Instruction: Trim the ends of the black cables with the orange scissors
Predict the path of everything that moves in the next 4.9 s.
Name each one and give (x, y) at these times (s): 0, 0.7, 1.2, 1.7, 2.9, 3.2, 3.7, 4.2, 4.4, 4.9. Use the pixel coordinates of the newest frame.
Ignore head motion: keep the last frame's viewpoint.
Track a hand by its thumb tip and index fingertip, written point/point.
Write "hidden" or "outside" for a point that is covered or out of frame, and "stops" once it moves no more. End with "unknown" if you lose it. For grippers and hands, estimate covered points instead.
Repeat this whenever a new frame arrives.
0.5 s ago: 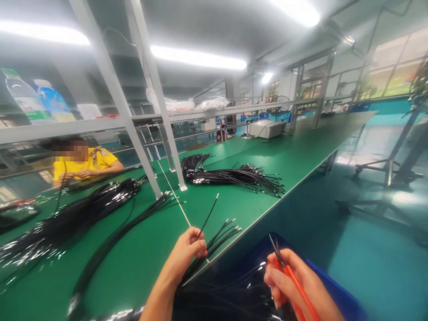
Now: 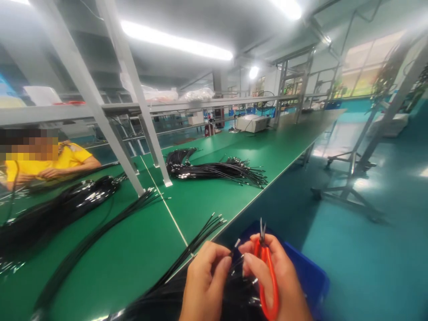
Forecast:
orange-handled scissors: (265, 267) (262, 265) (254, 276) (254, 278) (255, 268) (253, 268) (253, 267) (253, 268) (254, 276) (240, 281)
single black cable: (231, 253) (237, 271) (231, 269) (232, 269) (229, 264) (228, 264) (228, 263) (228, 263) (225, 262) (217, 257)
left hand: (228, 255)/(233, 263) (237, 273)/(241, 284) (234, 258)/(230, 270) (234, 260)/(233, 274) (216, 256)/(227, 259) (221, 255)/(230, 242) (216, 257)/(227, 247) (230, 267)/(230, 274) (229, 266)/(223, 275) (220, 260)/(219, 268)
right hand: (243, 250)/(253, 240) (243, 252)/(249, 248) (234, 259)/(240, 262) (235, 264)/(239, 262) (237, 251)/(240, 250) (235, 252)/(239, 252) (235, 252)/(238, 253) (236, 251)/(240, 250) (235, 256)/(243, 246) (234, 268)/(232, 265)

